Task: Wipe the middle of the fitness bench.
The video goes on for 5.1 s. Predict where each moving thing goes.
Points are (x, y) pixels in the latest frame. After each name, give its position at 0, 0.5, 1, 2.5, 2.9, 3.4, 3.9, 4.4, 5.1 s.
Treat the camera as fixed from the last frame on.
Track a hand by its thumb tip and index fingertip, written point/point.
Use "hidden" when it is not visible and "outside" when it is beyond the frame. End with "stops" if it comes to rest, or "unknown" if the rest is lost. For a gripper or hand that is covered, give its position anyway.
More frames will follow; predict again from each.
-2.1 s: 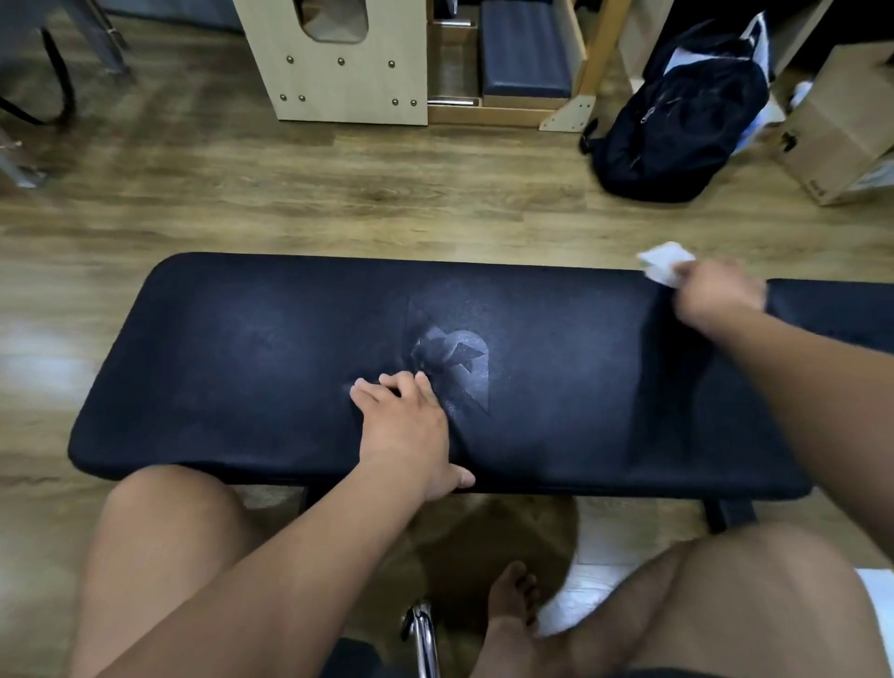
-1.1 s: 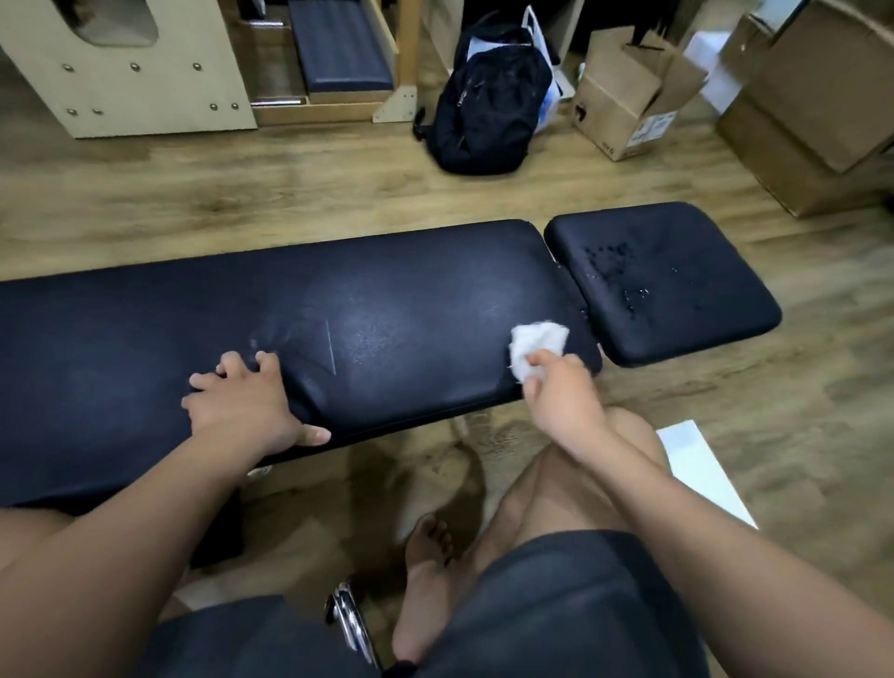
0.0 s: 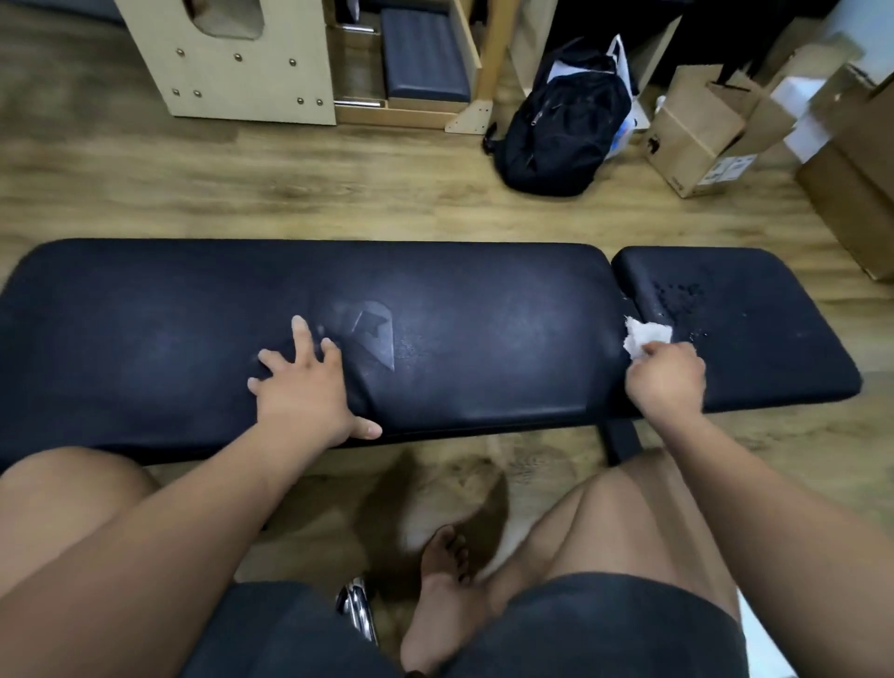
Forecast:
small white cleaning cloth: (645, 338) (440, 316) (467, 253) (360, 327) (384, 408) (606, 351) (359, 377) (586, 337) (622, 338)
left hand: (381, 430)/(326, 338) (379, 430)/(327, 341) (377, 434)/(327, 341) (376, 422)/(316, 334) (363, 418)/(318, 340) (378, 419)/(321, 341) (367, 422)/(326, 351) (381, 428)/(332, 329) (380, 432)/(317, 323)
right hand: (652, 365)/(648, 354) (479, 345)/(471, 337) (472, 280)/(472, 270) (392, 355)/(369, 353) (427, 439)/(387, 429) (625, 385)/(607, 358) (384, 406)/(372, 392) (585, 367)/(590, 371) (631, 356)/(628, 365)

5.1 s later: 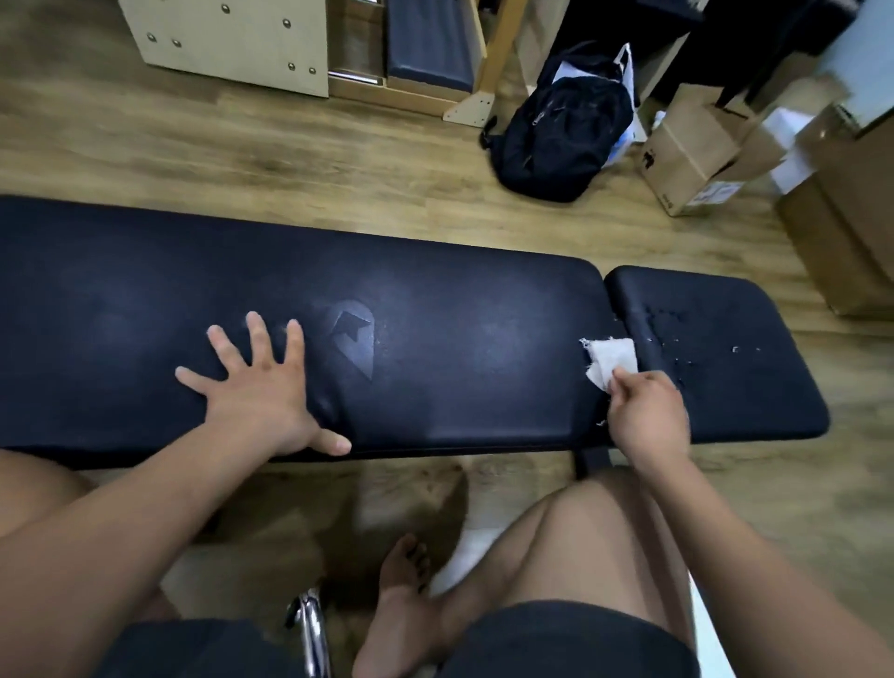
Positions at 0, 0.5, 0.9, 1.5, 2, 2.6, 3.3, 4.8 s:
small white cleaning cloth: (610, 362) (592, 268) (225, 273) (564, 284) (377, 362) (390, 399) (657, 420) (617, 349)
left hand: (351, 446)/(289, 320) (352, 448)/(294, 320) (344, 444)/(300, 322) (348, 447)/(292, 320) (343, 444)/(286, 325) (344, 449)/(292, 326) (346, 450)/(293, 327) (354, 350)/(298, 312)
right hand: (618, 382)/(614, 390) (605, 299)/(598, 296) (266, 319)/(257, 308) (578, 327)/(566, 308) (437, 401)/(424, 386) (385, 456)/(384, 436) (630, 449)/(648, 435) (590, 373)/(608, 361)

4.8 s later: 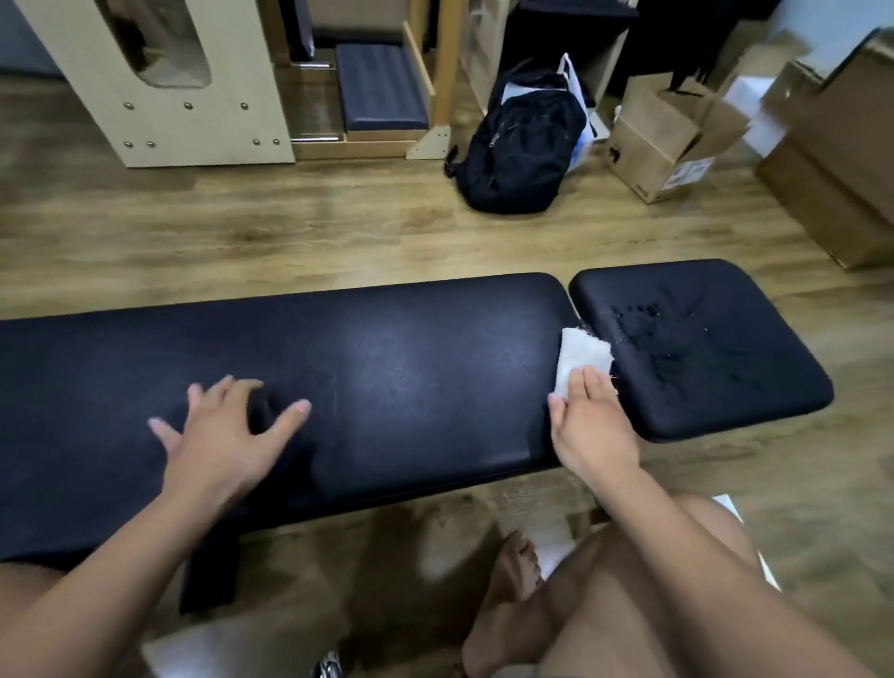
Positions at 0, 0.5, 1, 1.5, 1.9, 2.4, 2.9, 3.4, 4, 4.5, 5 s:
small white cleaning cloth: (583, 359) (550, 269) (516, 272) (307, 288) (28, 309) (468, 377) (519, 307) (533, 359) (564, 382) (591, 421) (572, 293)
left hand: (311, 411)/(261, 381) (330, 404)/(299, 377) (330, 406)/(301, 378) (334, 412)/(306, 379) (311, 409)/(292, 366) (330, 398)/(302, 364) (332, 398)/(298, 369) (362, 388)/(324, 365) (532, 448)/(490, 385) (586, 392)/(540, 356) (569, 392)/(541, 361)
right hand: (559, 388)/(579, 372) (553, 278)/(550, 283) (533, 276)/(520, 275) (321, 289)/(314, 294) (84, 285)/(42, 284) (499, 379)/(496, 352) (504, 325)/(497, 299) (532, 383)/(507, 352) (565, 407)/(533, 370) (614, 449)/(595, 425) (580, 301)/(580, 302)

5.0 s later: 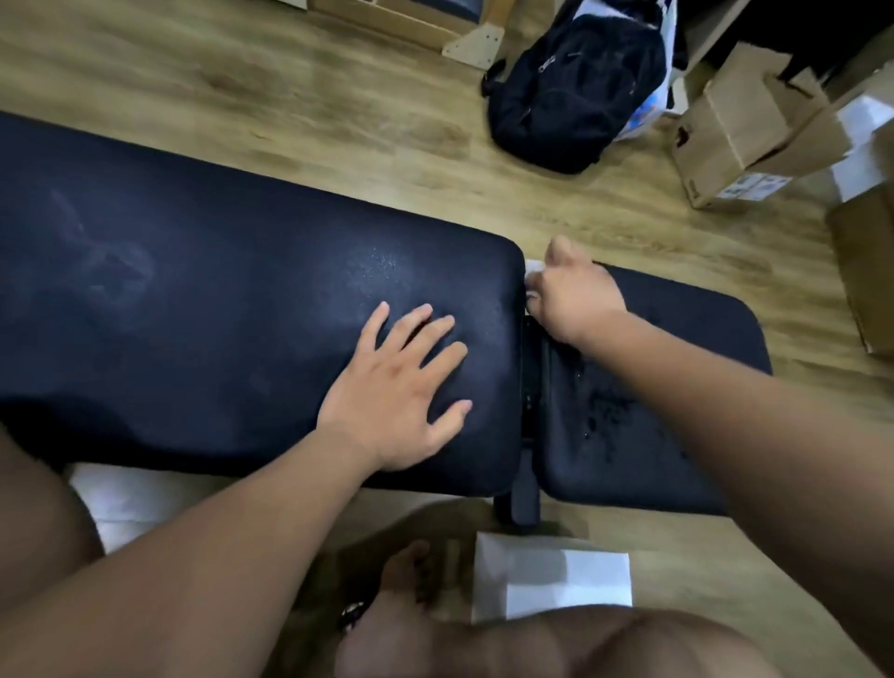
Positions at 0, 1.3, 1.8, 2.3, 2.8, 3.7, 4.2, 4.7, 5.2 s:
small white cleaning cloth: (535, 275) (551, 341) (531, 426) (540, 410) (622, 432) (606, 498) (597, 473) (802, 512) (540, 493)
right hand: (540, 290)/(541, 291) (562, 357)/(562, 371) (527, 455)/(534, 446) (540, 434)/(535, 416) (633, 474)/(634, 459) (586, 539)/(592, 514) (567, 523)/(574, 478) (782, 530)/(787, 507) (557, 538)/(550, 504)

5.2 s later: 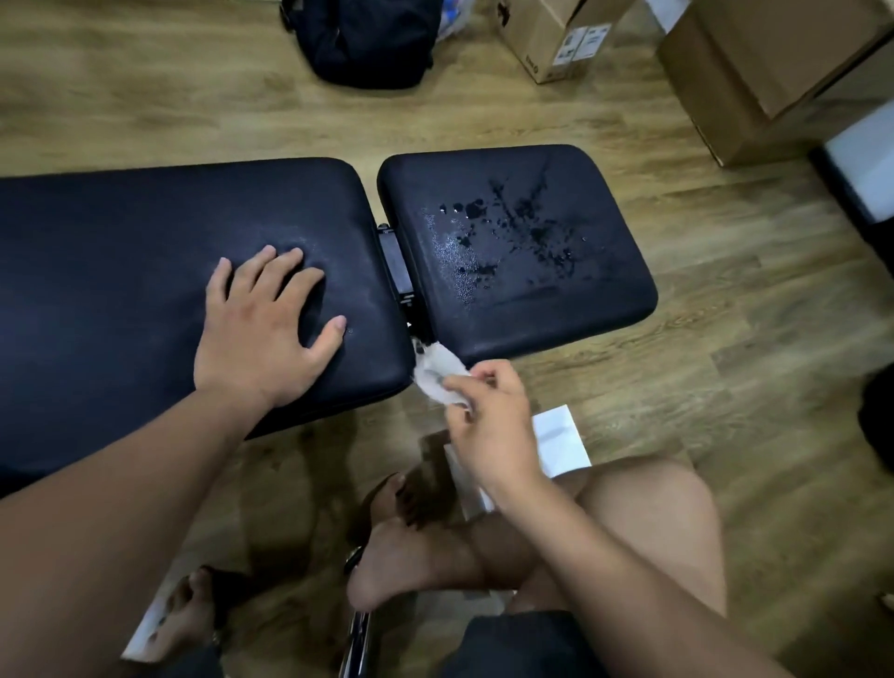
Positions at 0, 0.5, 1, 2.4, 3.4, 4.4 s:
small white cleaning cloth: (441, 373) (541, 268) (638, 274) (638, 304) (423, 267) (387, 158)
right hand: (467, 403)/(454, 379) (548, 299)/(542, 298) (644, 301)/(642, 276) (625, 328)/(631, 322) (427, 293)/(430, 294) (402, 143)/(385, 155)

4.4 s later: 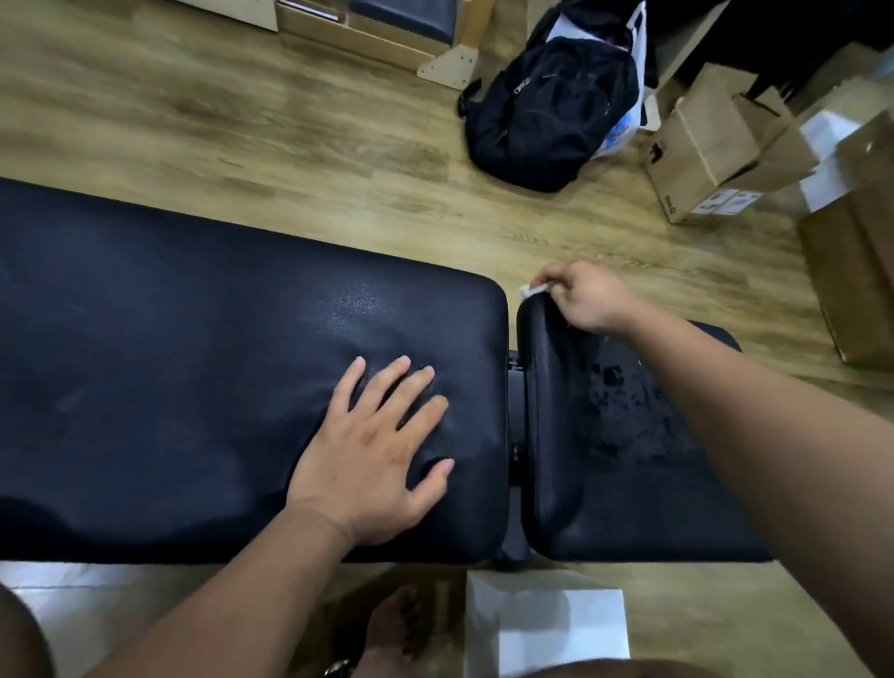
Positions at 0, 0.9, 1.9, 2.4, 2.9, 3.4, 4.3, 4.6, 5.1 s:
small white cleaning cloth: (536, 289) (692, 315) (806, 522) (741, 349) (791, 483) (787, 488) (805, 504) (617, 488) (571, 328)
right hand: (558, 283)/(534, 284) (720, 327)/(698, 319) (821, 514)/(778, 490) (743, 341)/(735, 335) (814, 487)/(779, 449) (760, 548)/(749, 486) (783, 545)/(777, 506) (615, 551)/(599, 508) (604, 355)/(575, 333)

